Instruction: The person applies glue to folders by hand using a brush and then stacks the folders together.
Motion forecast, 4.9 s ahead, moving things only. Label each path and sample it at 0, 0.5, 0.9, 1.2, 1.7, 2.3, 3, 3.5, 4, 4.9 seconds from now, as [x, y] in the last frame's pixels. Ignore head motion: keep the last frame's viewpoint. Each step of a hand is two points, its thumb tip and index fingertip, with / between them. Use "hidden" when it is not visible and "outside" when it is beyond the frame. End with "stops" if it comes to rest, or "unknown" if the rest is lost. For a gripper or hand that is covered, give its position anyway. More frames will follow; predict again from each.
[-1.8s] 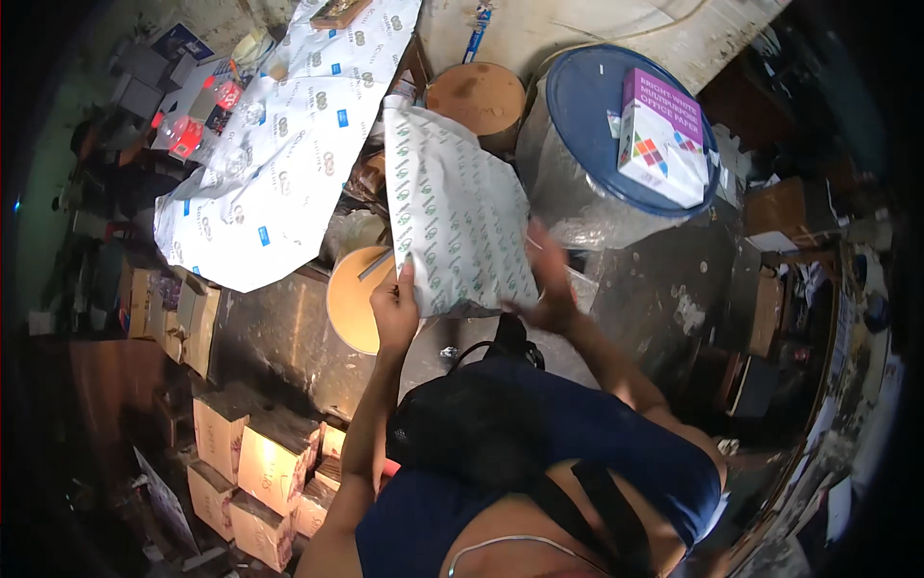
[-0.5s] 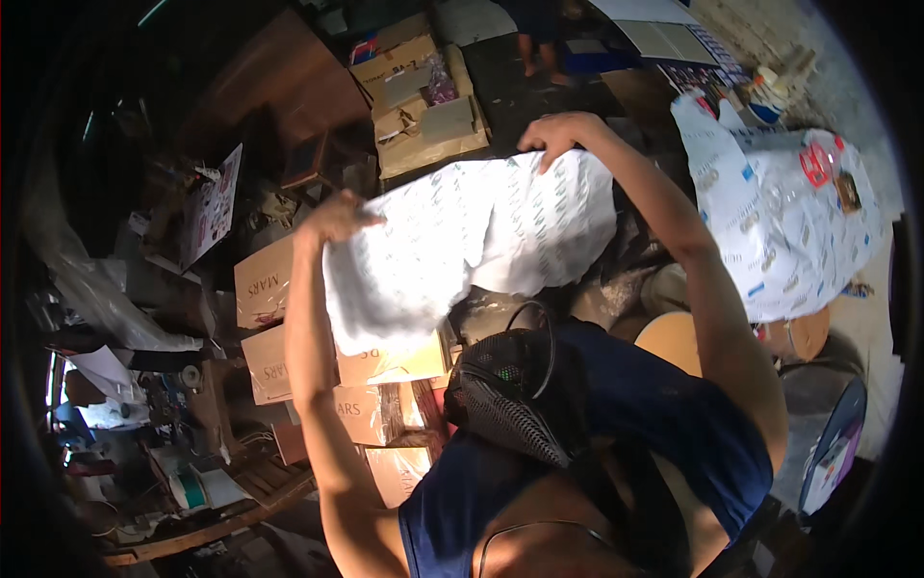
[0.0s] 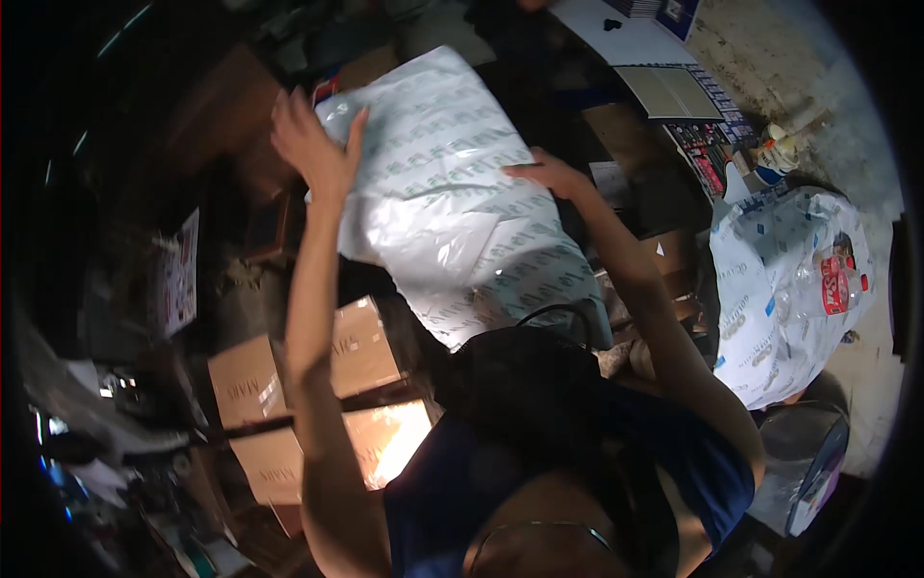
white wrapping paper with green print: [455, 202] [569, 87] [675, 82] [723, 121] [749, 174] [751, 160] [675, 96] [654, 104] stops
stack of blue-edged folder covers: [668, 94] [668, 94] [668, 94] [668, 94] [667, 89] [666, 57] [581, 5] outside [670, 21] [681, 107]
single blue-edged folder cover: [668, 92] [668, 92] [668, 92] [668, 92] [669, 89] [668, 58] [584, 6] outside [672, 21] [682, 106]
left hand: [363, 120]/[301, 97] [503, 82]/[504, 87] [540, 53]/[543, 59] [574, 71]/[568, 84] [627, 92]/[626, 107] [624, 49]/[624, 56] outside outside [604, 16]/[613, 22] [635, 117]/[637, 127]
right hand: [507, 173]/[509, 163] [630, 128]/[629, 131] [717, 129]/[719, 133] [748, 172]/[752, 175] [745, 181]/[747, 201] [750, 182]/[750, 189] [698, 126]/[710, 139] [601, 45]/[575, 44] [704, 56]/[698, 55] [719, 130]/[710, 136]

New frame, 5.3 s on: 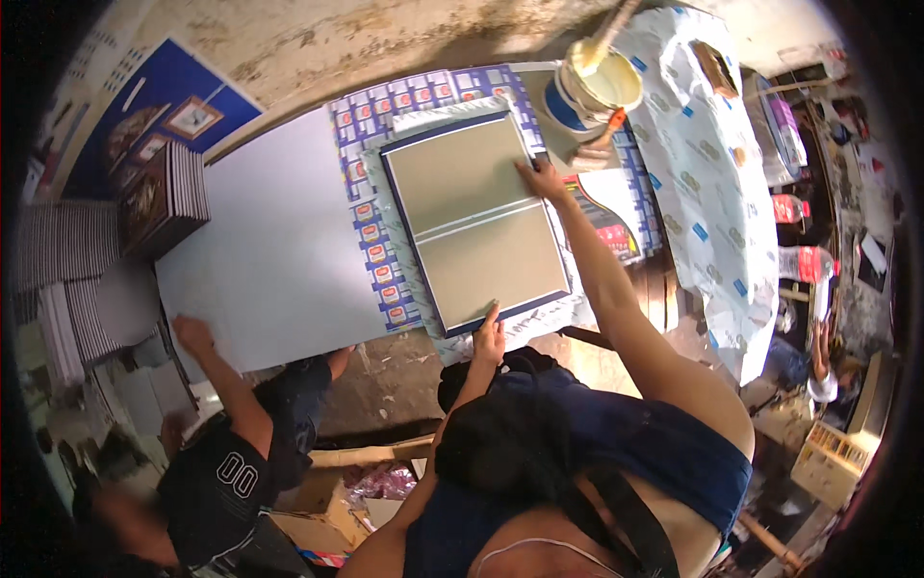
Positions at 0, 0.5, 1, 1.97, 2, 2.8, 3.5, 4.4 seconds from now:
white wrapping paper with green print: [537, 322] [539, 319] [568, 279] stops
glue brush with orange handle: [599, 143] [599, 143] [599, 143] [589, 141] [590, 143] [640, 55] [608, 41] [624, 88]
left hand: [498, 317]/[491, 301] [476, 303]/[475, 296] [466, 310]/[461, 299] [460, 310]/[471, 309] [461, 313]/[471, 314] [405, 326]/[403, 326] [451, 435]/[456, 432] [517, 318]/[509, 304]
right hand: [526, 161]/[532, 156] [566, 292]/[573, 290] [521, 163]/[525, 148] [583, 133]/[592, 134] [584, 134]/[592, 136] [637, 47]/[640, 45] [599, 28]/[602, 41] [576, 38]/[584, 32]

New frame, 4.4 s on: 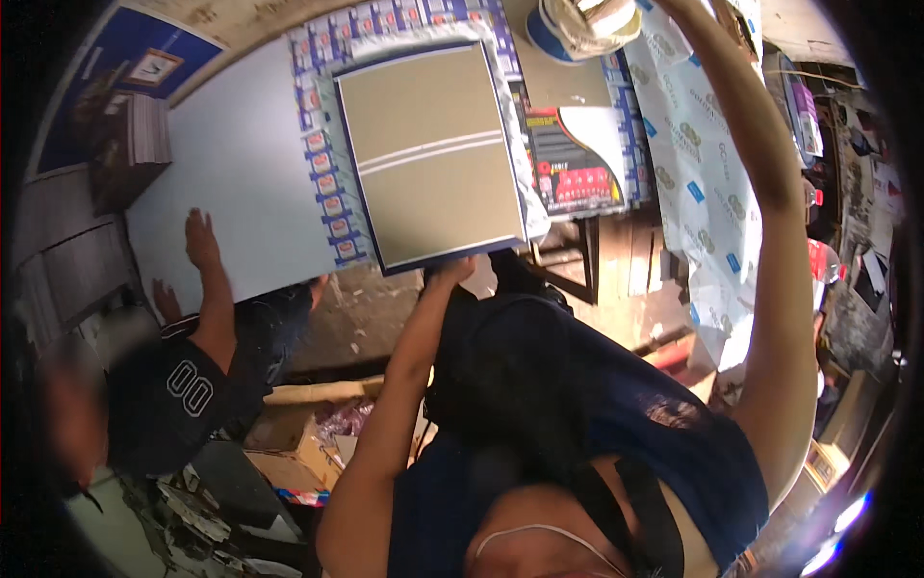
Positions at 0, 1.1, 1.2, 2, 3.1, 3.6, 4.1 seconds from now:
glue brush with orange handle: [612, 12] [528, 69] [487, 84] [490, 15] [377, 72] [330, 65] [419, 155]
left hand: [484, 258]/[477, 242] [423, 214]/[402, 204] [422, 215]/[403, 204] [410, 217]/[397, 209] [414, 223]/[402, 210] [413, 225]/[401, 211] [408, 238]/[371, 229]
right hand: outside [521, 61]/[526, 53] [486, 87]/[491, 79] [485, 34]/[488, 33] [374, 65]/[376, 54] [340, 79]/[332, 72] [414, 159]/[419, 148]

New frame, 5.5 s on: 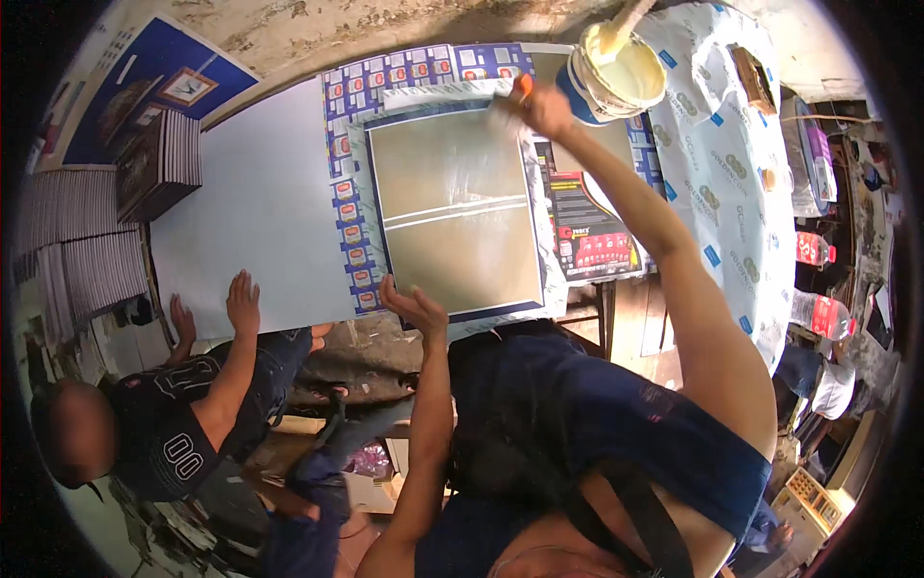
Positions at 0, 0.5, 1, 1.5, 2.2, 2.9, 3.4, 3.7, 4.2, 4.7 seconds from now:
glue brush with orange handle: [514, 104] [419, 150] [353, 177] [477, 231] [579, 259] [420, 292] [414, 245] [435, 346] [460, 234] [535, 309]
left hand: [417, 286]/[389, 277] [428, 285]/[397, 275] [427, 293]/[393, 282] [420, 285]/[388, 274] [413, 260]/[397, 254] [457, 146]/[430, 151] [454, 151]/[433, 149] [454, 154]/[437, 156] [454, 161]/[437, 148] [415, 242]/[401, 223]
right hand: [503, 116]/[511, 109] [410, 141]/[406, 129] [369, 202]/[369, 187] [488, 231]/[475, 227] [579, 269]/[574, 258] [423, 290]/[408, 277] [421, 271]/[409, 258] [429, 334]/[416, 322] [459, 267]/[447, 254] [516, 315]/[521, 310]

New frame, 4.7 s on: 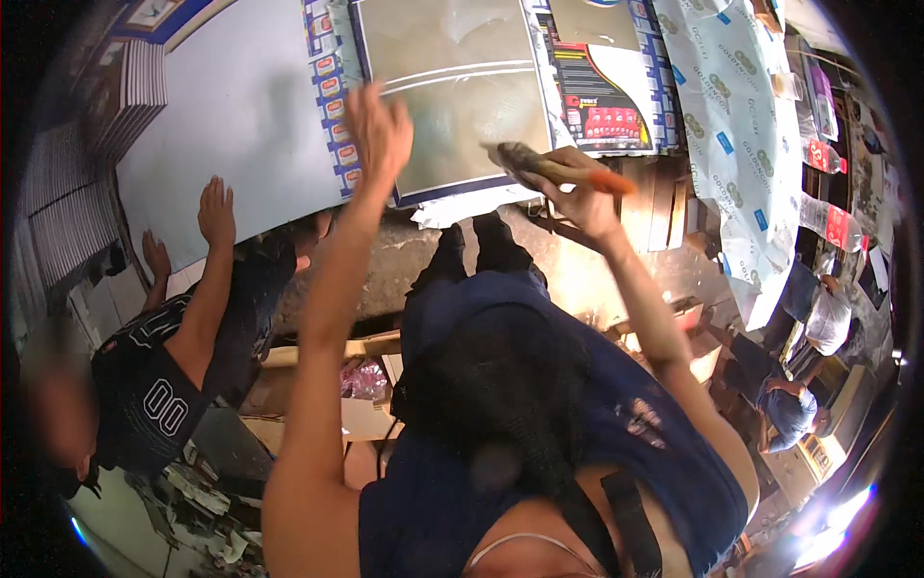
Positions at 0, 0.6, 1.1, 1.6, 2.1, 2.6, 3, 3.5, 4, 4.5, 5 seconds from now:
glue brush with orange handle: [552, 169] [567, 170] [517, 171] [590, 110] [494, 71] [576, 171] [618, 128] outside outside [433, 100] [702, 134]
left hand: [409, 103]/[393, 84] [437, 214]/[407, 190] [437, 210]/[406, 189] [432, 214]/[401, 188] [432, 212]/[401, 190] [425, 208]/[393, 188] [451, 182]/[430, 156] [506, 176]/[476, 144] [516, 178]/[482, 148] [467, 165]/[416, 150] [387, 92]/[363, 95]
right hand: [530, 176]/[535, 171] [534, 150]/[540, 162] [535, 160]/[544, 163] [555, 107]/[565, 104] [484, 73]/[496, 78] [552, 159]/[555, 165] [593, 122]/[594, 116] outside [345, 6]/outside [449, 97]/[443, 96] [692, 135]/[695, 127]

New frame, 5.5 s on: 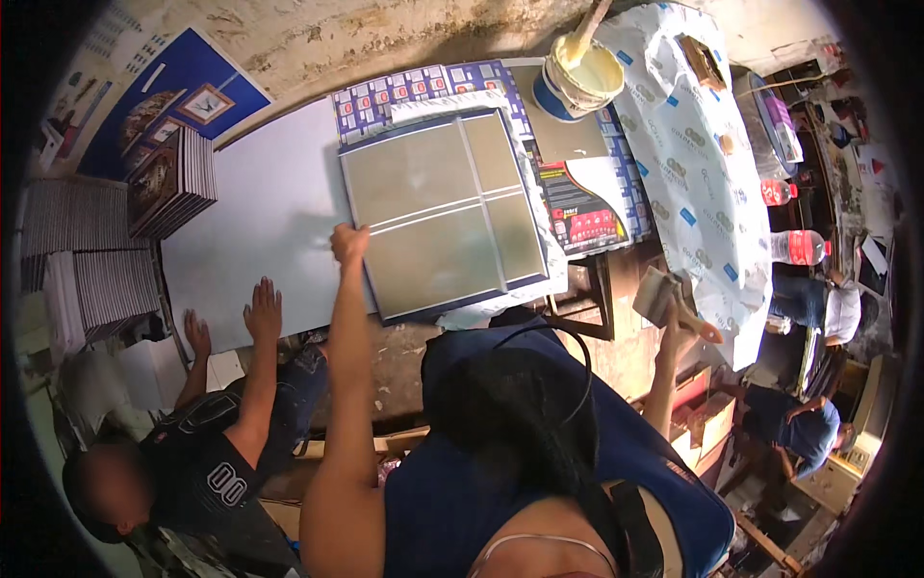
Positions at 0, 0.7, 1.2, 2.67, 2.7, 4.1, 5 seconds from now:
single blue-edged folder cover: [424, 217] [325, 267] [208, 270] stops
glue brush with orange handle: [674, 308] [621, 56] [586, 46] [462, 147] [467, 144] [505, 74] [406, 134]
left hand: [363, 228]/[353, 232] [278, 268]/[263, 264] [359, 241]/[357, 231] [422, 239]/[398, 229] [422, 239]/[398, 229] [417, 242]/[393, 236] [418, 245]/[392, 241]
right hand: [673, 301]/[678, 298] [623, 53]/[627, 59] [578, 45]/[586, 51] [473, 143]/[448, 129] [478, 142]/[454, 129] [503, 93]/[501, 87] [413, 140]/[408, 131]

